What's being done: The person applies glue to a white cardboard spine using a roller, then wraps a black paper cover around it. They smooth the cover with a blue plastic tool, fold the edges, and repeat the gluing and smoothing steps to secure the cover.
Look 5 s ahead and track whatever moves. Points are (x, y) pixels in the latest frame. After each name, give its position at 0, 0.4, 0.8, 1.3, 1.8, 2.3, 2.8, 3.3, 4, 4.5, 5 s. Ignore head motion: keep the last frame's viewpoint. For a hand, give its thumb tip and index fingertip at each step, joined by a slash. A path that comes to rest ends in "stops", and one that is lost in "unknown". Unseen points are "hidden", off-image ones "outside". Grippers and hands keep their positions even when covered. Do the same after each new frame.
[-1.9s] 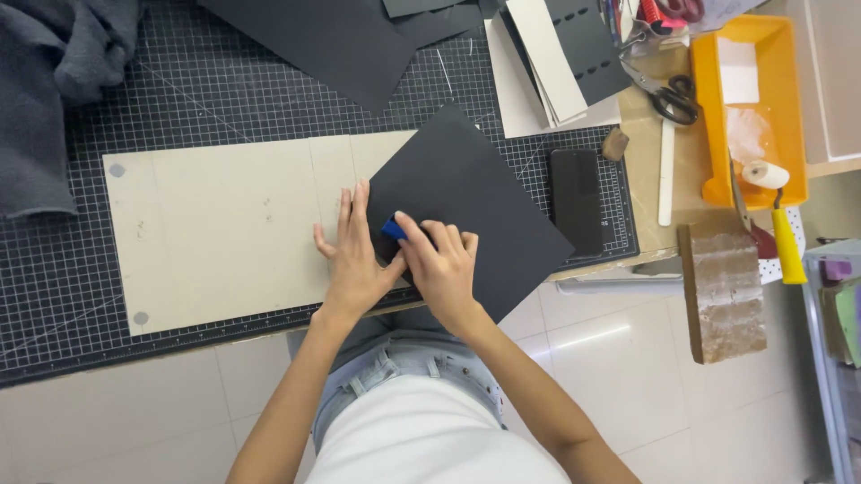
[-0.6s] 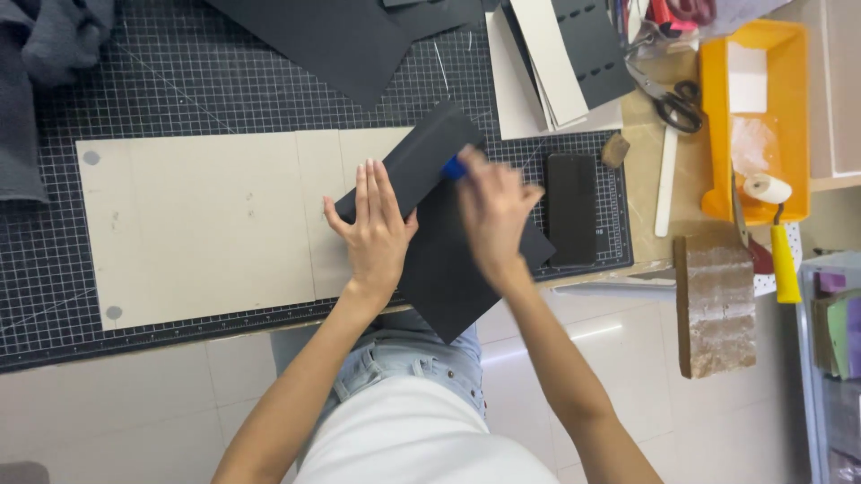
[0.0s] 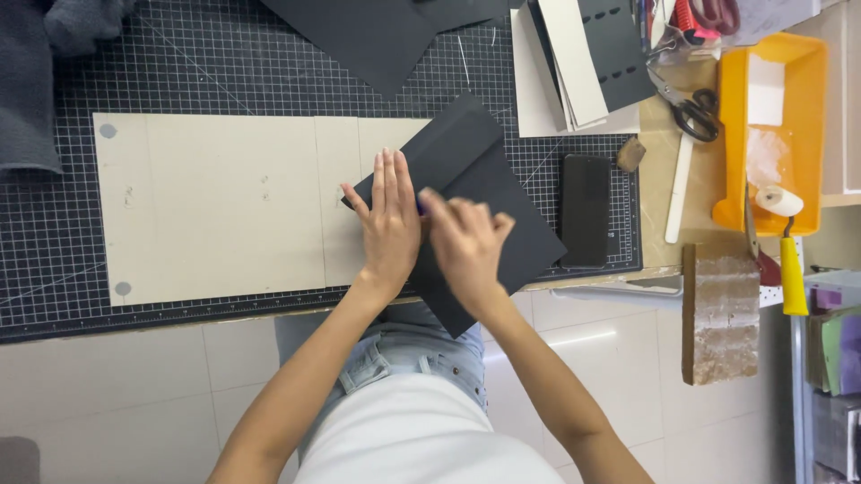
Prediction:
black paper cover with cardboard spine: (455, 212) (456, 214) (464, 212) (459, 213) (451, 212) (451, 216) (453, 215) (454, 207) (389, 129) (425, 141) (439, 156)
blue plastic squeegee: (425, 206) (427, 201) (452, 183) (385, 202) (383, 224) (395, 173) (394, 166) (495, 86) (474, 174) (490, 191) (495, 212)
left hand: (417, 197)/(401, 154) (421, 203)/(389, 159) (410, 211)/(362, 166) (413, 214)/(344, 170) (413, 217)/(331, 175) (412, 215)/(329, 176) (414, 216)/(333, 178) (411, 210)/(334, 176) (429, 256)/(370, 227) (337, 119)/(328, 116) (399, 237)/(399, 238)
right hand: (444, 211)/(436, 184) (447, 208)/(439, 181) (444, 205)/(439, 178) (393, 207)/(378, 194) (388, 215)/(374, 208) (406, 184)/(395, 160) (399, 184)/(391, 154) (484, 104)/(492, 67) (470, 166)/(490, 133) (482, 194)/(501, 154) (486, 218)/(505, 183)

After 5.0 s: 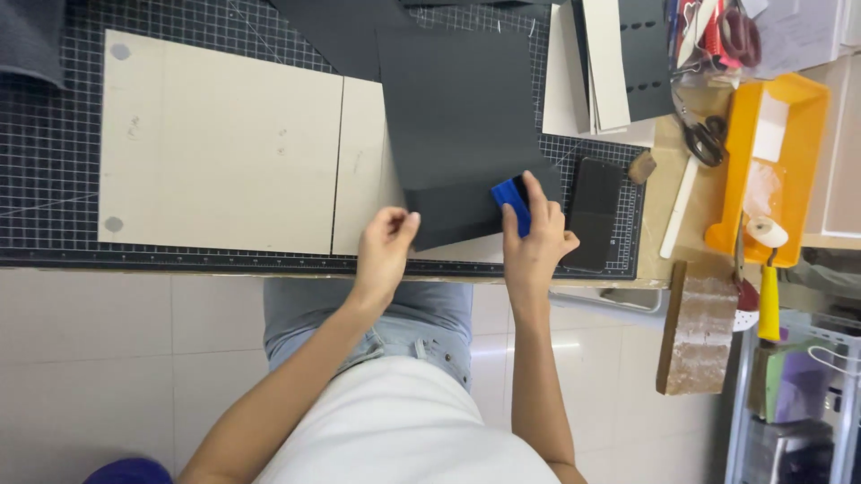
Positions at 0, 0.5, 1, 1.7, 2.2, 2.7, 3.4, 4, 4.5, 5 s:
blue plastic squeegee: (514, 203) (456, 207) (428, 197) (476, 174) (569, 166) (463, 212) (433, 223) (434, 227) (558, 170) (585, 177)
right hand: (504, 208)/(528, 176) (454, 216)/(457, 188) (439, 205)/(428, 184) (481, 183)/(497, 156) (556, 171)/(582, 144) (473, 219)/(488, 193) (443, 226)/(436, 208) (442, 222)/(433, 205) (547, 174)/(571, 150) (566, 183)/(594, 159)

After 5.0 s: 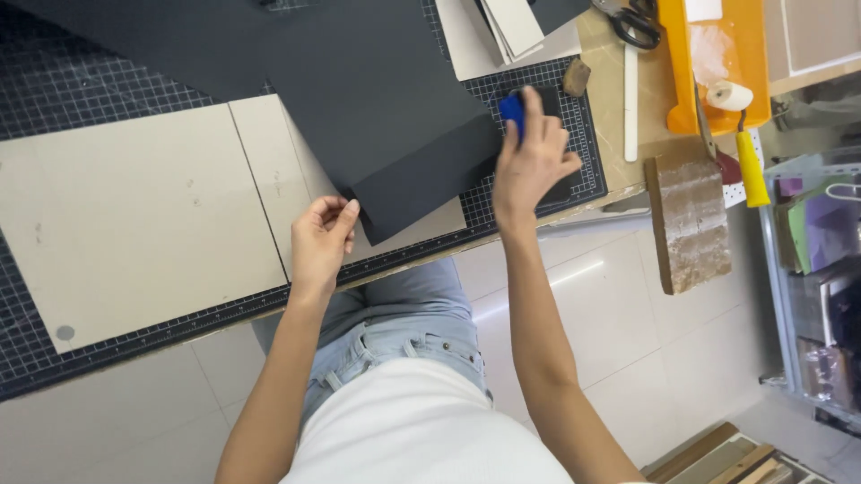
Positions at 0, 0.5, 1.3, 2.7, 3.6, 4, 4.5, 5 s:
black paper cover with cardboard spine: (377, 110) (375, 116) (386, 102) (382, 113) (358, 123) (357, 122) (360, 123) (374, 114)
blue plastic squeegee: (514, 114) (496, 130) (456, 174) (404, 193) (449, 175) (444, 167) (440, 157) (466, 169)
left hand: (355, 205)/(354, 206) (351, 205)/(349, 208) (421, 201)/(381, 152) (417, 194)/(370, 168) (428, 210)/(387, 157) (426, 211)/(389, 162) (418, 215)/(388, 159) (390, 218)/(369, 142)
right hand: (498, 127)/(514, 93) (488, 143)/(501, 112) (464, 173)/(448, 158) (412, 193)/(390, 177) (462, 196)/(446, 179) (456, 188)/(441, 167) (457, 181)/(440, 162) (457, 181)/(438, 180)

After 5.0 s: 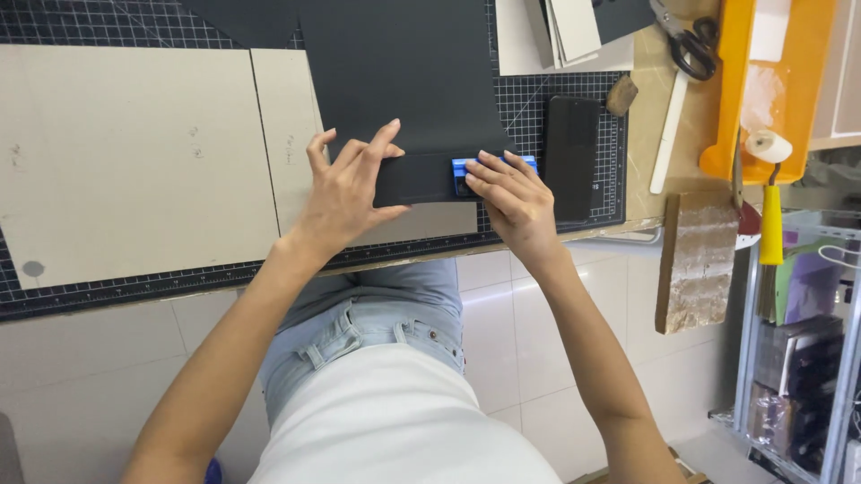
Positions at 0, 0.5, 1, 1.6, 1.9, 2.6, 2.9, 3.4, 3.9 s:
black paper cover with cardboard spine: (406, 97) (404, 101) (379, 97) (377, 98) (368, 95) (374, 98) (377, 89) (374, 88) (365, 90)
blue plastic squeegee: (492, 175) (449, 179) (456, 182) (431, 193) (442, 179) (424, 182) (381, 157) (367, 158) (498, 126)
left hand: (401, 208)/(396, 127) (402, 207)/(395, 128) (424, 195)/(393, 131) (436, 193)/(399, 140) (428, 194)/(392, 138) (425, 197)/(390, 137) (395, 205)/(358, 145) (389, 201)/(346, 146) (401, 208)/(349, 145)
right hand: (480, 185)/(461, 181) (437, 187)/(417, 185) (451, 182)/(451, 158) (428, 191)/(438, 154) (436, 178)/(448, 140) (428, 179)/(437, 142) (387, 166)/(407, 122) (384, 164)/(398, 117) (474, 129)/(499, 93)

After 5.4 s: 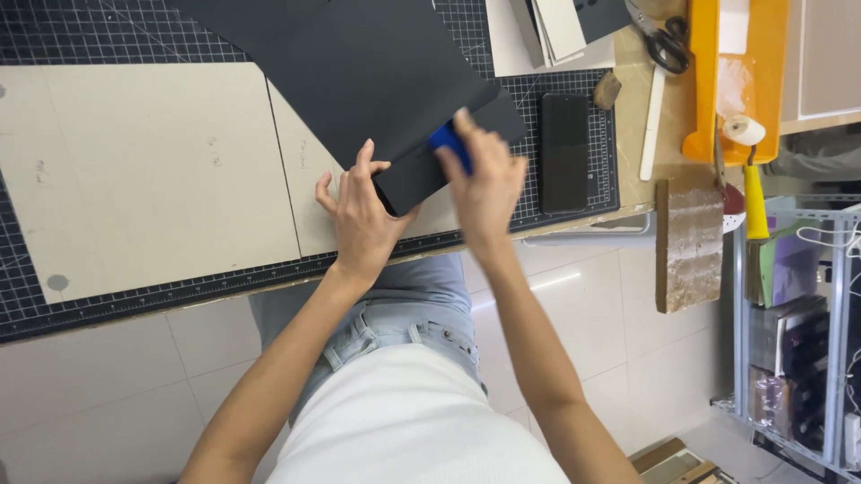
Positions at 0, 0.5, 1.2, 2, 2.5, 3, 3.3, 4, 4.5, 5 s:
black paper cover with cardboard spine: (377, 100) (382, 95) (380, 97) (389, 81) (394, 82) (397, 72) (453, 69) (484, 127) (481, 96) (486, 119)
blue plastic squeegee: (451, 145) (409, 158) (421, 163) (417, 178) (495, 99) (512, 48) (562, 88) stops
left hand: (415, 200)/(371, 143) (413, 195)/(367, 145) (410, 198)/(353, 140) (421, 191)/(364, 129) (434, 186)/(386, 132) (426, 192)/(394, 136) (430, 187)/(401, 124) (507, 225)/(515, 129) (503, 195)/(462, 119) (448, 216)/(444, 158)
right hand: (448, 143)/(466, 110) (410, 166)/(422, 133) (409, 181)/(422, 145) (445, 183)/(455, 150) (509, 94)/(507, 66) (532, 67)/(545, 27) (565, 128)/(575, 76) (447, 199)/(450, 190) (442, 206)/(446, 205) (665, 167)/(663, 133)

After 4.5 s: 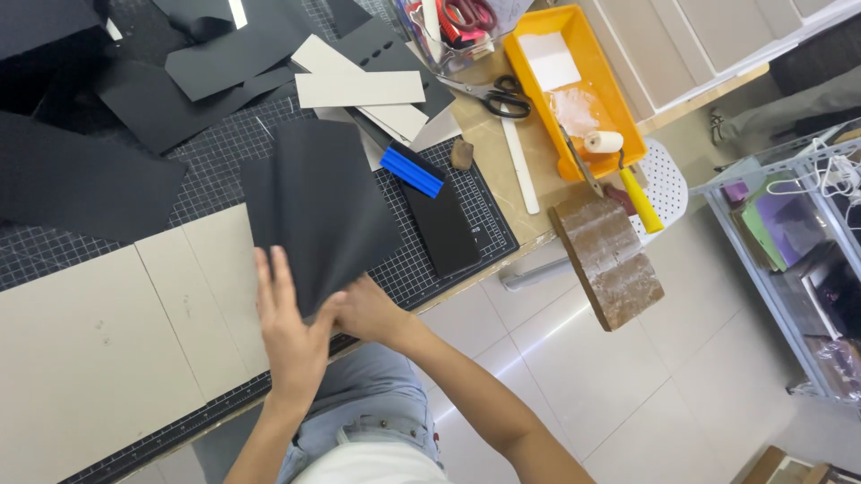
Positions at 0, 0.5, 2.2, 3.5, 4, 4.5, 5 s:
black paper cover with cardboard spine: (316, 215) (328, 232) (209, 278) (210, 290) (236, 284) stops
glue roller with yellow handle: (628, 179) (628, 179) (610, 88) (417, 234) (331, 245) (294, 200) (353, 285)
left hand: (339, 300)/(277, 250) (325, 325)/(288, 282) (288, 389)/(301, 351) (283, 272)/(259, 235) (281, 270)/(258, 237) (273, 271)/(253, 238) (276, 269)/(251, 240)
right hand: (331, 313)/(334, 311) (502, 218)/(485, 192) (617, 98)/(608, 91) (421, 272)/(414, 235) (328, 279)/(305, 252) (298, 241)/(274, 212) (344, 325)/(319, 292)

